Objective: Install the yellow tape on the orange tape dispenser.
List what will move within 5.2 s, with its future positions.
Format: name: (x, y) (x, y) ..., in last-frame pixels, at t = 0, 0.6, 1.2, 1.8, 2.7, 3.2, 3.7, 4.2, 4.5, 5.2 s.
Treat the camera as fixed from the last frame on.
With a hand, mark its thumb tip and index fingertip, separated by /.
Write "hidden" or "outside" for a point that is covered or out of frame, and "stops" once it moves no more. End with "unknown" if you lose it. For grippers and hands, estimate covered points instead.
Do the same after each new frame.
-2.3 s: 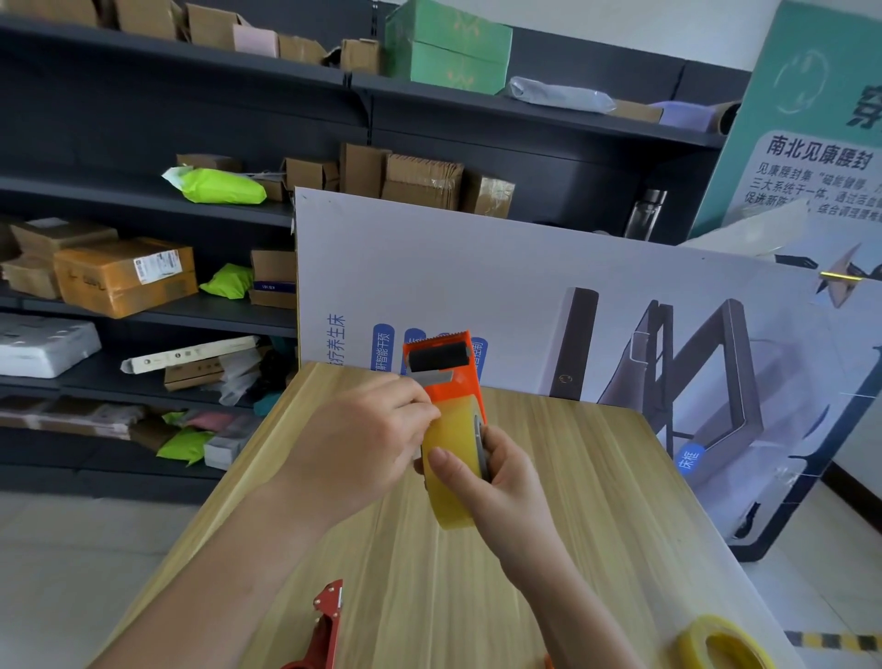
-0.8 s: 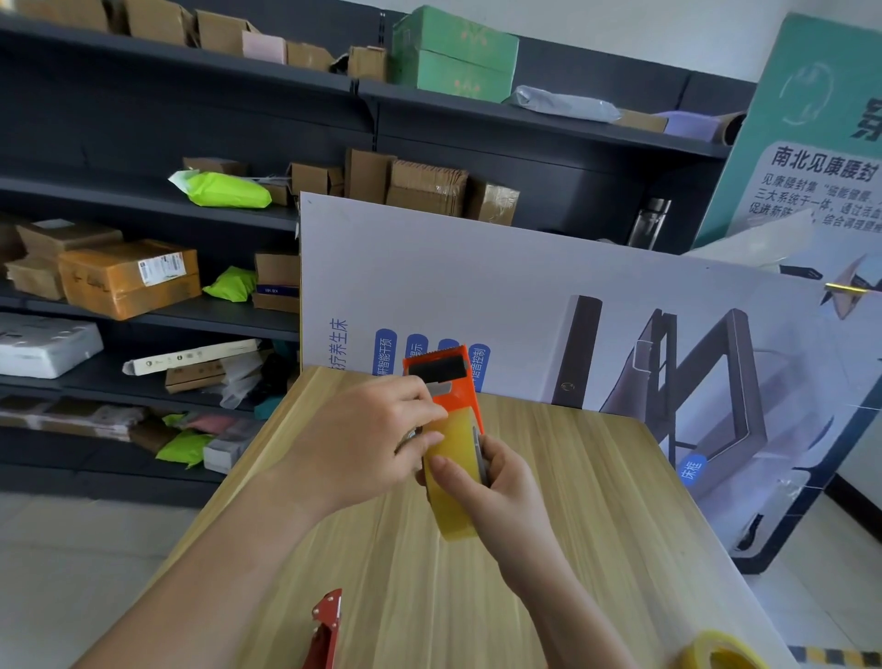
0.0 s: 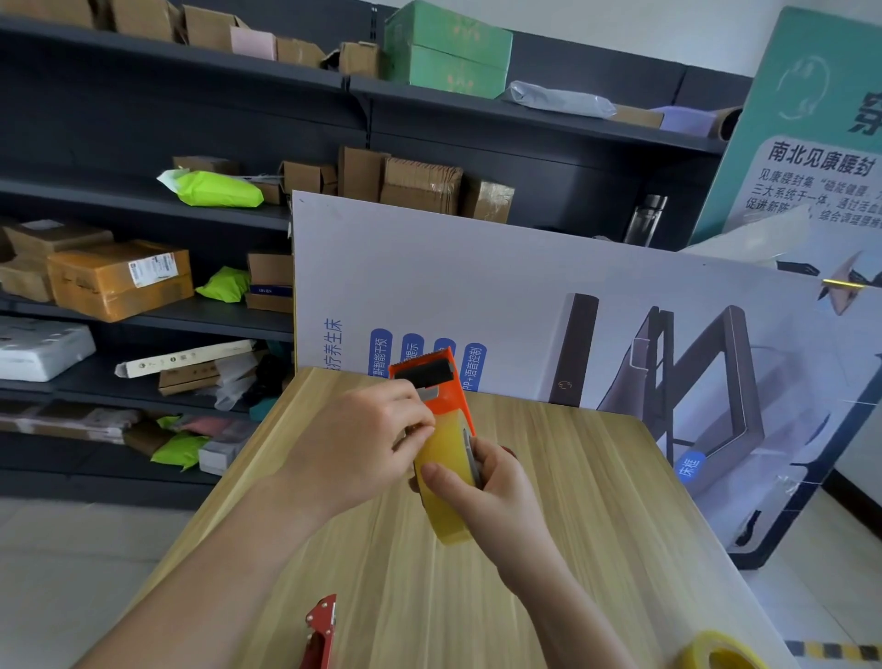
orange and grey tape dispenser with yellow tape: (442, 444) (445, 454) (438, 471) (426, 456) (415, 479) (414, 456) (408, 487) (412, 497) (415, 501) (423, 498)
left hand: (434, 437)/(431, 434) (420, 403)/(423, 406) (427, 389)/(426, 400) (394, 378)/(394, 384) (383, 349)/(387, 358) (371, 310)/(378, 319) (343, 298)/(348, 303) (332, 308)/(337, 311) (330, 291)/(334, 292) (315, 358)/(313, 354)
right hand: (418, 464)/(428, 447) (432, 468)/(428, 459) (419, 492)/(430, 478) (403, 490)/(424, 475) (411, 456)/(412, 479) (415, 450)/(412, 466) (412, 472)/(406, 492) (421, 487)/(421, 509) (419, 477)/(417, 507) (431, 477)/(438, 490)

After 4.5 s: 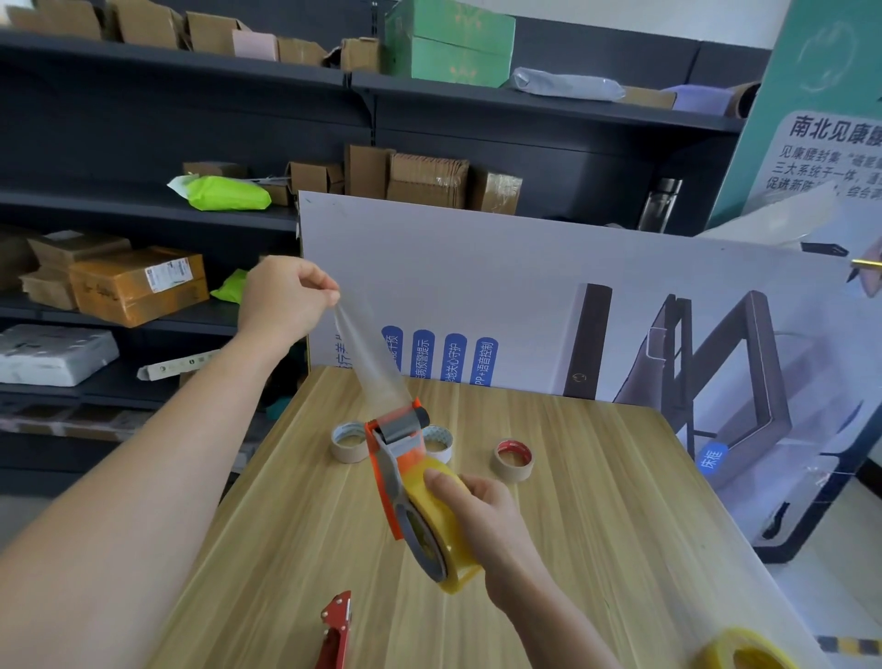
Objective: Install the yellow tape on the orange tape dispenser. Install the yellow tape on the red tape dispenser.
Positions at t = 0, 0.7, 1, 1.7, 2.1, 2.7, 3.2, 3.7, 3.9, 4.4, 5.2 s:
orange and grey tape dispenser with yellow tape: (422, 499) (431, 495) (440, 487) (455, 476) (461, 491) (467, 579) outside outside outside outside outside
left hand: (332, 290)/(336, 291) (321, 358)/(318, 354) (337, 403)/(346, 400) (402, 483)/(410, 483) (419, 519)/(433, 521) (426, 622)/(446, 622) outside outside outside outside outside/(543, 644)
right hand: (425, 475)/(424, 505) (437, 475)/(444, 488) (454, 463)/(460, 466) (478, 446)/(466, 453) (491, 470)/(487, 478) (485, 567)/(473, 569) (465, 640)/outside outside outside outside outside

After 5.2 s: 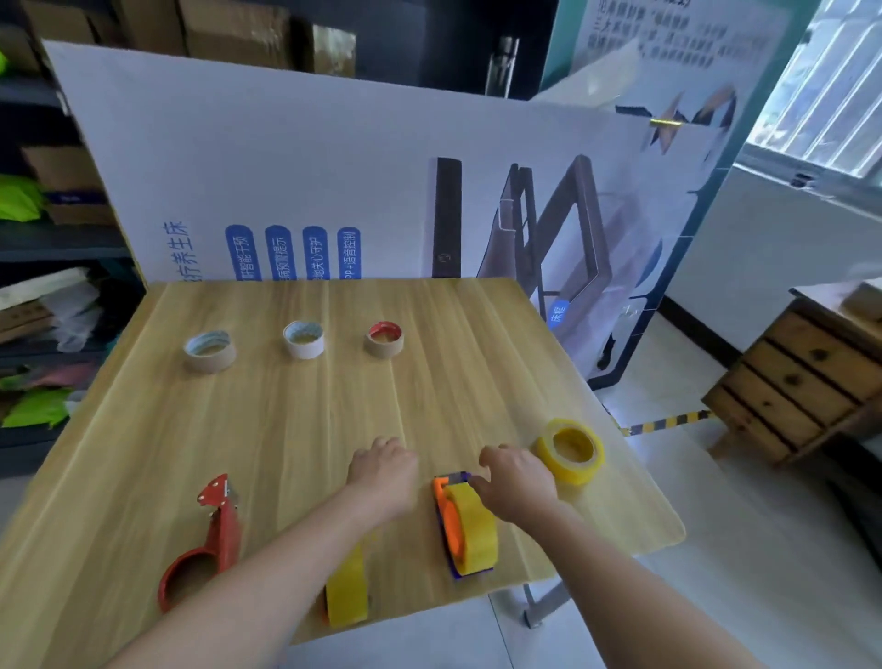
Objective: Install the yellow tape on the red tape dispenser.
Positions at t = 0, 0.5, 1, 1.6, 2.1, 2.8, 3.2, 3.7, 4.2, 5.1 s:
yellow tape roll: (569, 451) (569, 451) (571, 451) (557, 367) (566, 306) (520, 322) (407, 350) (179, 405) (139, 342) (15, 305)
left hand: (399, 479)/(401, 461) (532, 450)/(528, 440) (557, 446)/(538, 422) (535, 369)/(538, 347) (554, 298)/(529, 279) (481, 294)/(483, 274) (363, 321)/(371, 277) (120, 357)/(123, 318) (83, 306)/(73, 269) outside
right hand: (468, 468)/(483, 458) (592, 458)/(600, 453) (588, 446)/(601, 457) (574, 373)/(579, 365) (582, 319)/(587, 311) (560, 286)/(524, 319) (431, 331)/(409, 351) (193, 389)/(176, 414) (138, 329)/(124, 344) (13, 283)/(2, 279)

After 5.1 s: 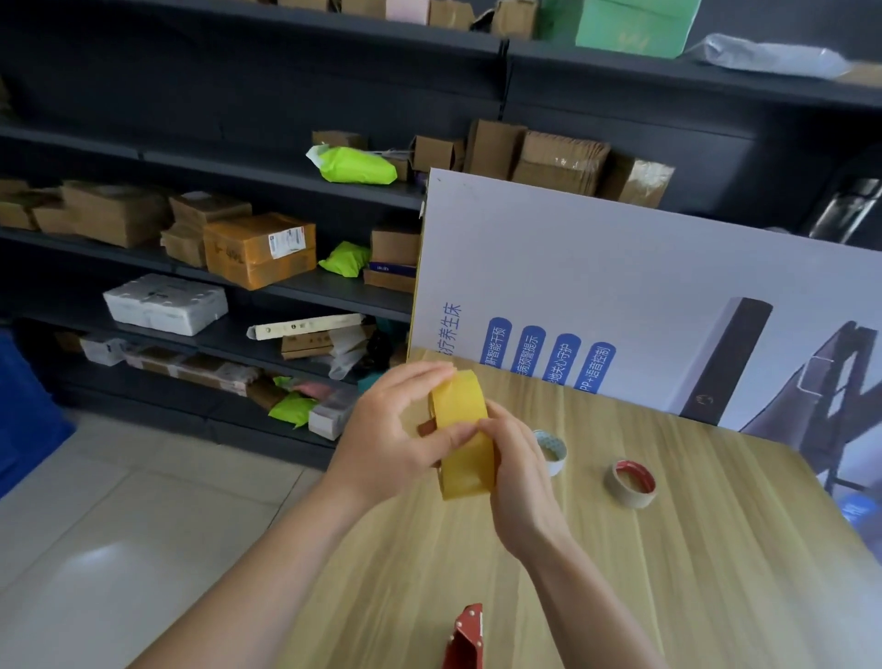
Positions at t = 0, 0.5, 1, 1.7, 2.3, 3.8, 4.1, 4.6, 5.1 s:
yellow tape roll: (463, 435) (439, 448) (489, 472) (500, 398) (481, 386) (425, 403) (420, 413) (408, 421) (417, 423)
left hand: (474, 421)/(459, 367) (428, 362)/(447, 373) (491, 464)/(475, 448) (499, 401)/(464, 343) (480, 390)/(458, 364) (414, 331)/(448, 300) (406, 331)/(437, 307) (402, 333)/(435, 309) (456, 406)/(475, 338)
right hand: (478, 421)/(448, 400) (462, 437)/(424, 430) (498, 495)/(472, 473) (501, 446)/(479, 404) (482, 426)/(462, 405) (476, 388)/(428, 375) (472, 375)/(434, 364) (459, 385)/(408, 382) (470, 341)/(426, 350)

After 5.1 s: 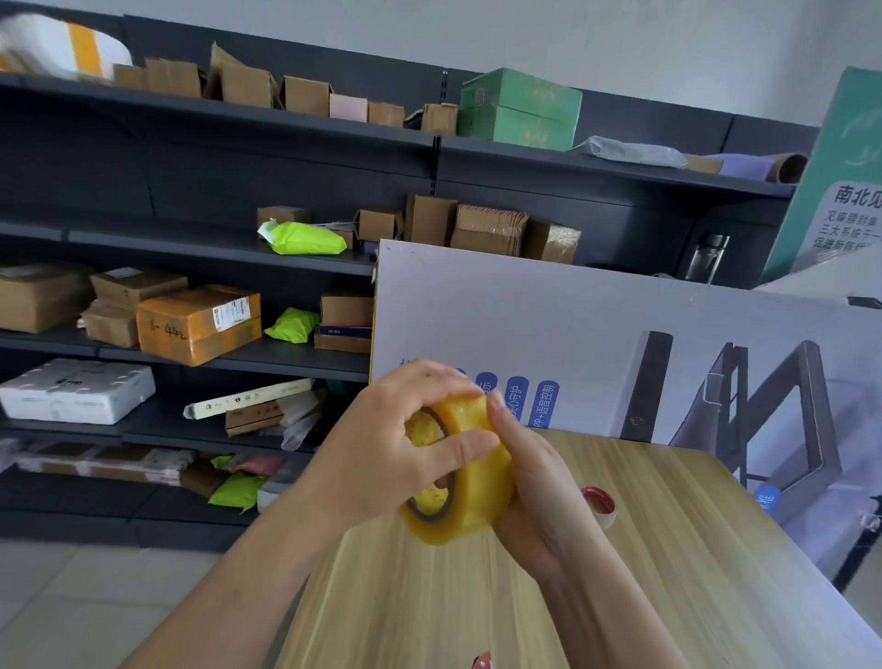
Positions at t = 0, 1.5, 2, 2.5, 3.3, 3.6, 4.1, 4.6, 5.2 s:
yellow tape roll: (455, 466) (461, 490) (463, 502) (470, 502) (472, 479) (468, 483) (467, 492) (479, 466) (495, 451)
left hand: (499, 444)/(492, 389) (424, 380)/(432, 421) (453, 410)/(464, 426) (448, 394)/(467, 412) (486, 435)/(493, 426) (474, 448)/(480, 444) (472, 445)/(499, 436) (476, 421)/(482, 377) (466, 408)/(475, 385)
right hand: (488, 392)/(443, 405) (476, 467)/(493, 400) (461, 461)/(477, 403) (473, 463)/(479, 414) (459, 450)/(513, 379) (456, 463)/(504, 389) (445, 460)/(496, 382) (470, 437)/(489, 382) (502, 452)/(498, 395)

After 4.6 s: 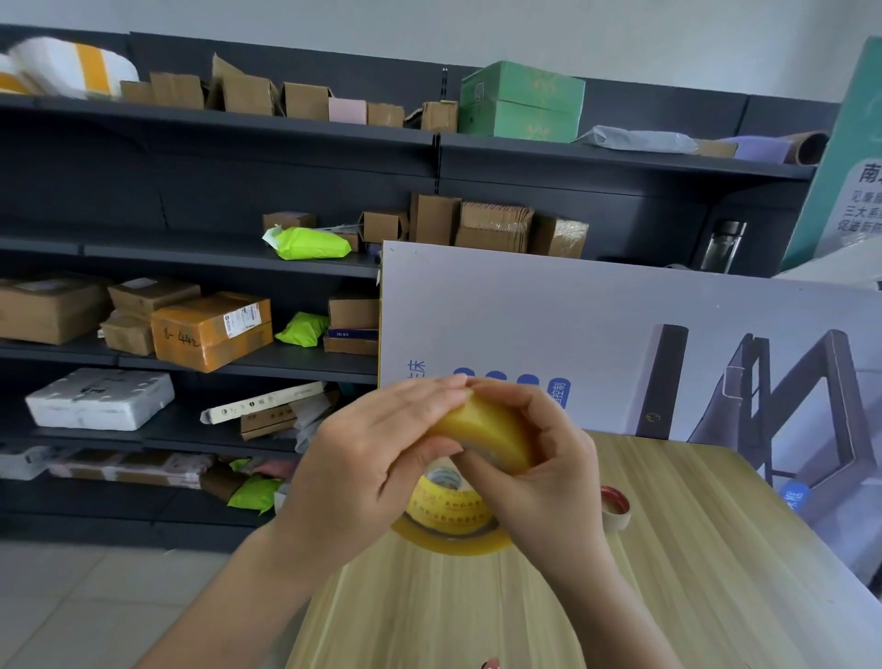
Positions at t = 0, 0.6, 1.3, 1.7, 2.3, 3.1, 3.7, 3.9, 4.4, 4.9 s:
yellow tape roll: (462, 475) (476, 459) (492, 457) (498, 459) (502, 453) (495, 416) (500, 413) (501, 408) (514, 407) (525, 411)
left hand: (458, 428)/(465, 381) (448, 414)/(457, 390) (464, 411)/(473, 374) (480, 433)/(482, 397) (474, 429)/(496, 422) (492, 422)/(486, 395) (502, 402)/(477, 374) (521, 397)/(477, 324) (546, 457)/(522, 330) (550, 432)/(515, 329)
right hand: (453, 444)/(471, 387) (475, 462)/(480, 401) (498, 462)/(497, 407) (518, 438)/(502, 437) (529, 436)/(505, 433) (517, 429)/(501, 397) (514, 433)/(503, 397) (520, 434)/(511, 397) (546, 442)/(509, 390) (544, 433)/(510, 400)

